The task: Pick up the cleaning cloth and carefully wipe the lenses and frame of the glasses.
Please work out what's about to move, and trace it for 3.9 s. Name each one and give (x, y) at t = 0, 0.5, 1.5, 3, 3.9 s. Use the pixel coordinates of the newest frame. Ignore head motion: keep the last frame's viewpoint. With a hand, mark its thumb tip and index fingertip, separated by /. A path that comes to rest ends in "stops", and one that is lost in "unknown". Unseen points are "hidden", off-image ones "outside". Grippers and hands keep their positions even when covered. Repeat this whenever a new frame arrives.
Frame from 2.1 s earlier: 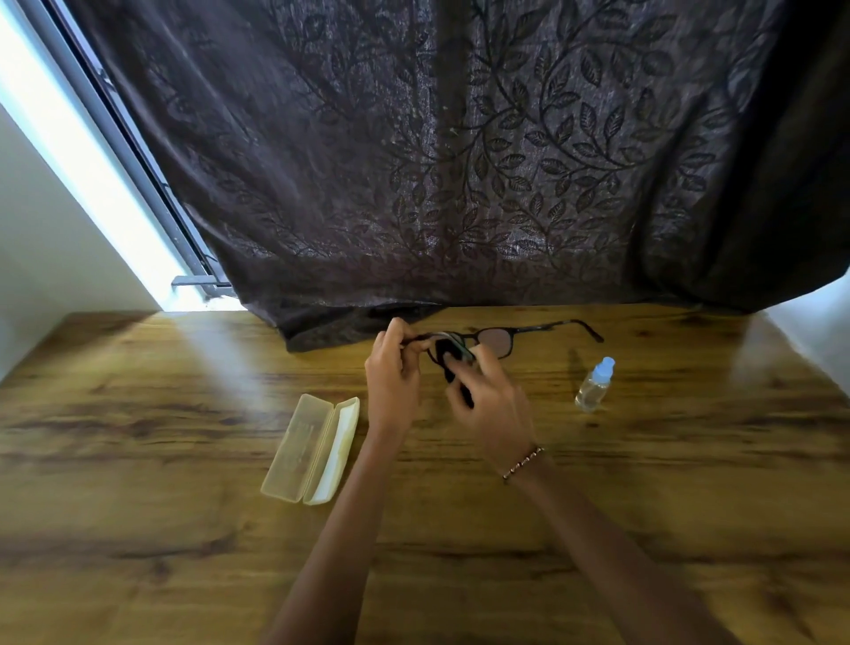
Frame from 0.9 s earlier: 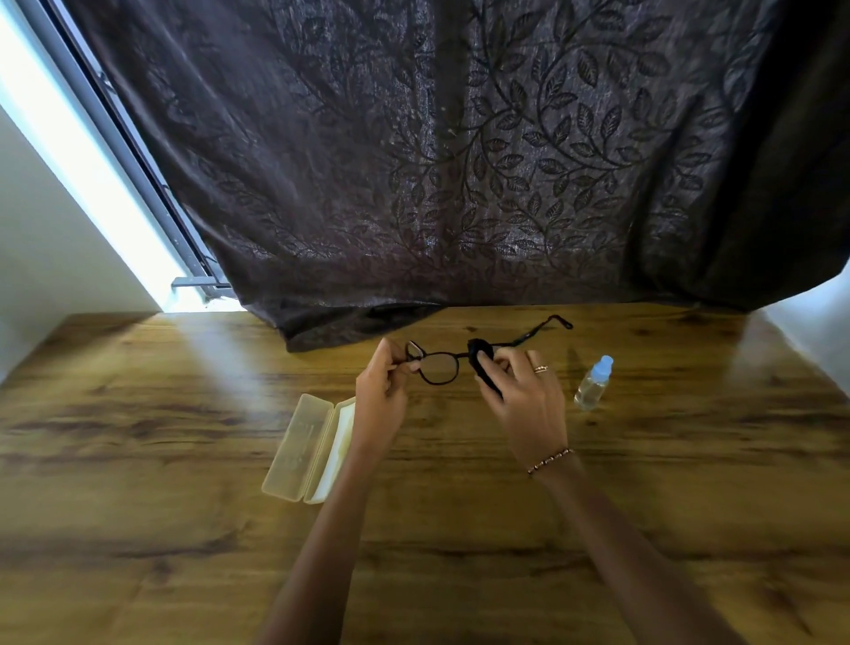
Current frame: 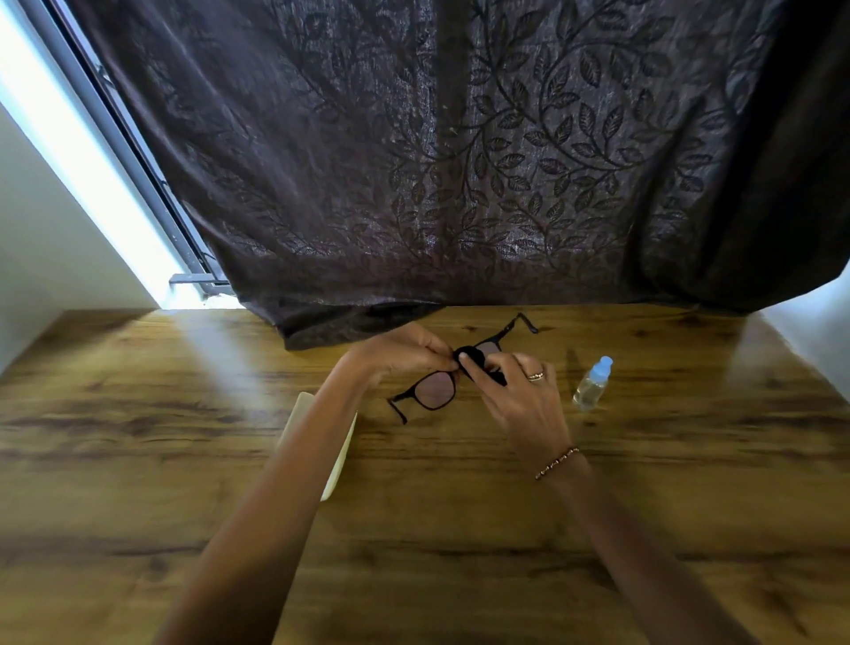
black-framed glasses: (454, 368) (447, 360) (439, 358) (437, 378) (432, 387)
black cleaning cloth: (474, 360) (485, 349) (478, 344) (476, 379) (478, 380)
left hand: (455, 364)/(462, 368) (445, 353)/(448, 356) (432, 350)/(433, 357) (430, 367)/(427, 372) (424, 377)/(422, 380)
right hand: (488, 380)/(470, 352) (502, 377)/(482, 343) (495, 371)/(476, 337) (480, 371)/(481, 342) (481, 364)/(469, 351)

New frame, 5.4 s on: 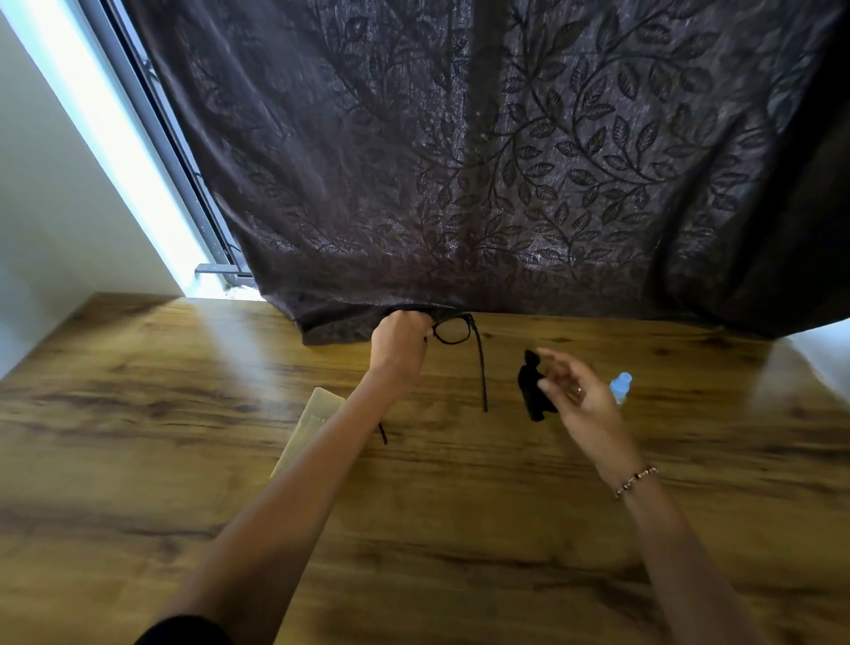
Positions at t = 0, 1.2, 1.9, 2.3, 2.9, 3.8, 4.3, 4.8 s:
black-framed glasses: (436, 327) (474, 317) (466, 311) (466, 295) (458, 298) (448, 282) (461, 283) (459, 309)
black cleaning cloth: (534, 387) (501, 350) (492, 320) (460, 363) (459, 344) (506, 344) (467, 346) (515, 320)
left hand: (415, 330)/(426, 334) (446, 322)/(471, 310) (443, 315)/(467, 298) (439, 299)/(458, 282) (436, 309)/(452, 292) (446, 282)/(459, 273) (460, 287)/(470, 282) (383, 259)/(405, 249)
right hand: (537, 382)/(534, 353) (510, 348)/(509, 346) (502, 333)/(496, 327) (469, 371)/(458, 363) (469, 352)/(459, 347) (512, 339)/(520, 326) (471, 340)/(477, 324) (506, 317)/(518, 297)

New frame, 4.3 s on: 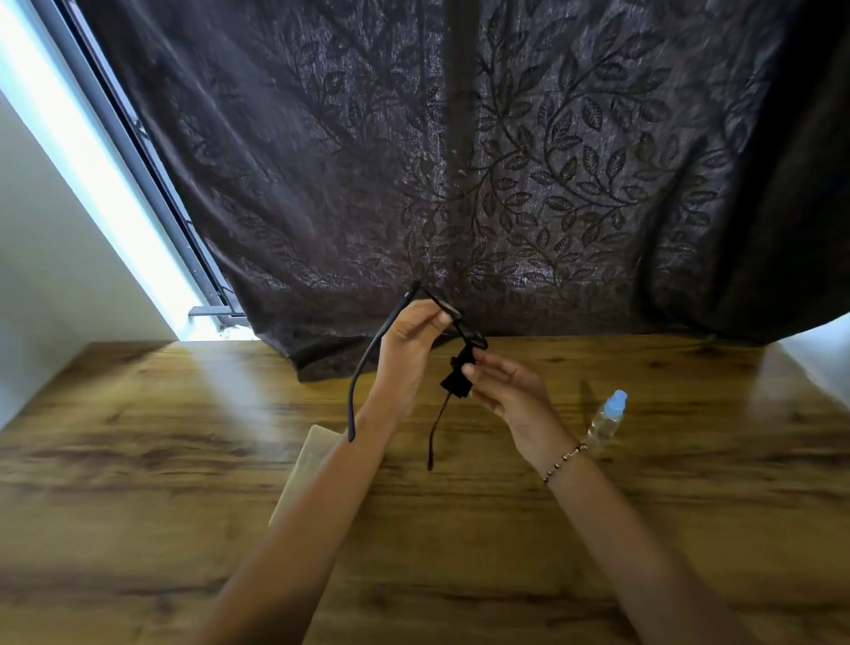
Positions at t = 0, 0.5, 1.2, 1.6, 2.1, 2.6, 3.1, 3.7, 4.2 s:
black-framed glasses: (449, 314) (448, 340) (428, 356) (423, 365) (417, 363) (400, 356) (385, 344) (383, 333) (412, 354)
black cleaning cloth: (460, 375) (504, 348) (498, 356) (483, 392) (514, 437) (516, 438) (510, 425) (501, 420) (527, 430)
left hand: (448, 318)/(458, 313) (370, 297)/(392, 285) (432, 353)/(445, 345) (424, 359)/(440, 353) (409, 351)/(429, 329) (388, 346)/(407, 328) (376, 331)/(391, 316) (369, 325)/(386, 307) (394, 341)/(408, 333)
right hand: (463, 369)/(468, 352) (495, 345)/(505, 325) (487, 358)/(485, 341) (486, 384)/(477, 371) (511, 414)/(498, 415) (513, 410)/(499, 418) (509, 398)/(493, 405) (511, 401)/(491, 400) (515, 416)/(517, 408)

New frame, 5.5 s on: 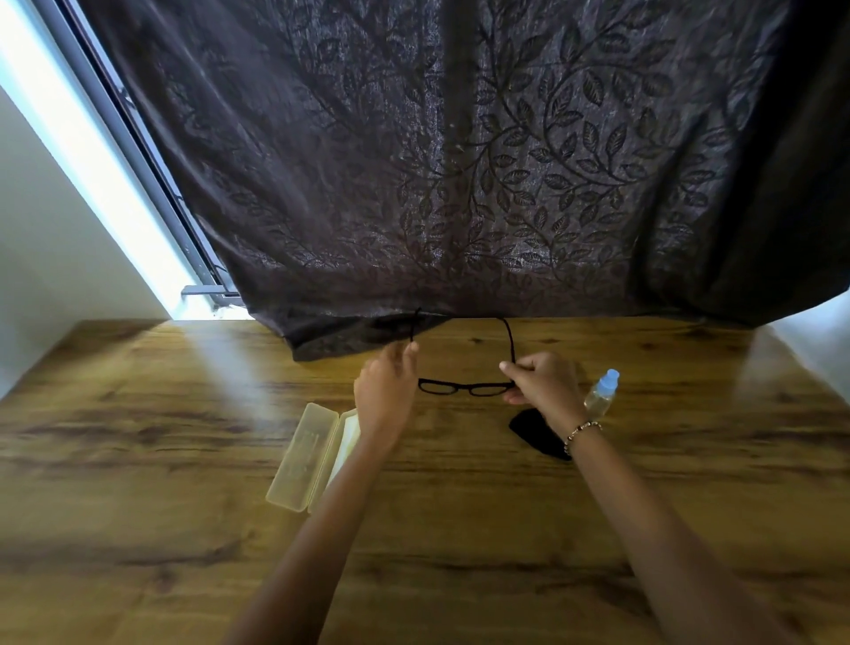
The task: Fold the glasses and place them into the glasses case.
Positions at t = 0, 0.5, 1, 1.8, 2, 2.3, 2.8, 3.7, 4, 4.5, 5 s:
black-framed glasses: (464, 387) (461, 395) (456, 397) (440, 413) (438, 404) (429, 394) (435, 417) (433, 446) stops
translucent pale yellow glasses case: (313, 457) (313, 457) (313, 457) (313, 457) (313, 457) (316, 458) (358, 444) (429, 433) stops
left hand: (412, 344)/(405, 345) (417, 360)/(419, 366) (414, 366)/(421, 362) (410, 395)/(415, 396) (370, 384)/(364, 383) (319, 435)/(282, 424) (359, 412)/(362, 401) (438, 408)/(442, 396) stops
right hand: (502, 365)/(508, 378) (494, 378)/(495, 379) (487, 396)/(477, 389) (462, 400)/(458, 391) (462, 397)/(459, 391) (455, 388)/(452, 382) (458, 403)/(454, 400) (455, 430)/(455, 426) (458, 433)/(457, 430) (461, 427)/(452, 427) (458, 435)/(445, 434)

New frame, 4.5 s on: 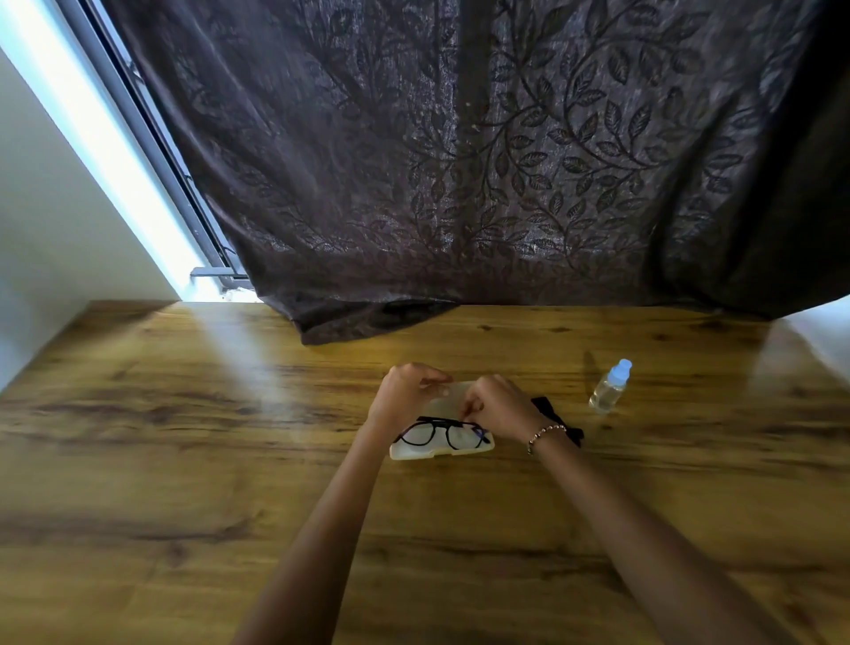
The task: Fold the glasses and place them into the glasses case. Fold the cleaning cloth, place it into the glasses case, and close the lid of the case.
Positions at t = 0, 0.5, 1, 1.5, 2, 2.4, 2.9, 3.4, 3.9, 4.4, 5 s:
black-framed glasses: (441, 432) (440, 438) (438, 439) (435, 447) (436, 444) (437, 442) (426, 441) (438, 429) stops
black cleaning cloth: (554, 418) (554, 418) (554, 418) (554, 418) (554, 418) (554, 418) (554, 418) (554, 418) (544, 428) (513, 379) (514, 369)
left hand: (447, 390)/(449, 378) (444, 393)/(448, 382) (405, 400)/(407, 395) (403, 403)/(410, 398) (397, 407)/(409, 401) (395, 406)/(406, 397) (391, 407)/(402, 397) (404, 395)/(407, 384) (398, 371)/(396, 359) (516, 373)/(510, 329) (485, 333)/(486, 329)
right hand: (469, 414)/(461, 413) (466, 421)/(453, 420) (468, 425)/(450, 421) (477, 423)/(447, 430) (455, 428)/(450, 426) (425, 427)/(419, 420) (440, 425)/(428, 431) (511, 391)/(519, 376) (536, 405)/(535, 404) (508, 348)/(509, 339) (509, 333)/(508, 314)

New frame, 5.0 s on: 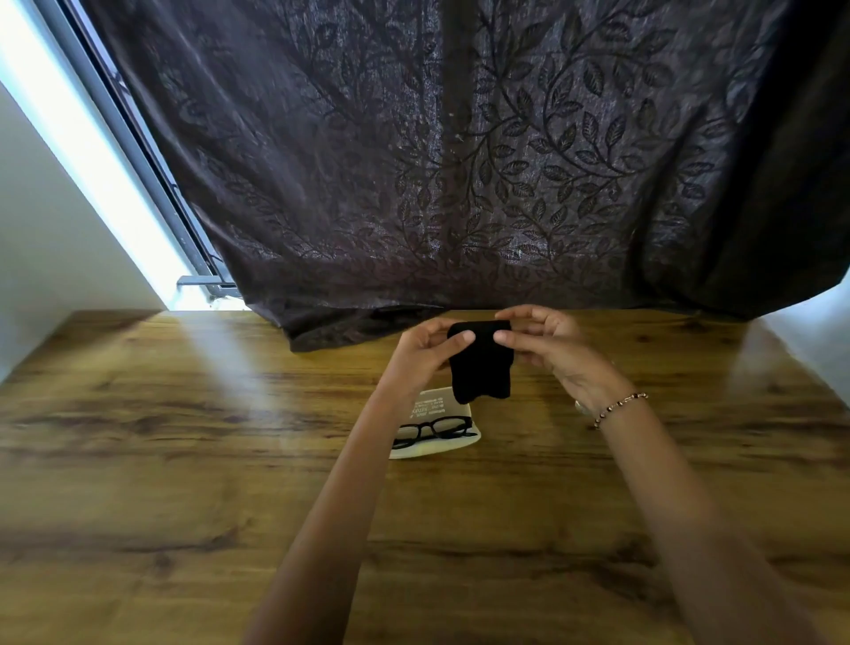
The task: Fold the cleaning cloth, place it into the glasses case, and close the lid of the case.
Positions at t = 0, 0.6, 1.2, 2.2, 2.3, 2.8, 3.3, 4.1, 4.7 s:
black cleaning cloth: (481, 359) (475, 362) (465, 357) (453, 348) (452, 347) (447, 344) (444, 341) (430, 358) (423, 411)
left hand: (471, 336)/(472, 332) (455, 325)/(469, 332) (447, 330)/(462, 325) (441, 326)/(450, 322) (443, 333)/(449, 318) (427, 326)/(443, 322) (438, 337)/(443, 323) (436, 358)/(440, 343) (378, 401)/(376, 393)
right hand: (494, 336)/(493, 317) (499, 330)/(488, 329) (493, 330)/(481, 323) (482, 327)/(475, 313) (482, 327)/(478, 305) (483, 322)/(474, 322) (476, 336)/(472, 327) (452, 363)/(449, 352) (447, 415)/(447, 407)

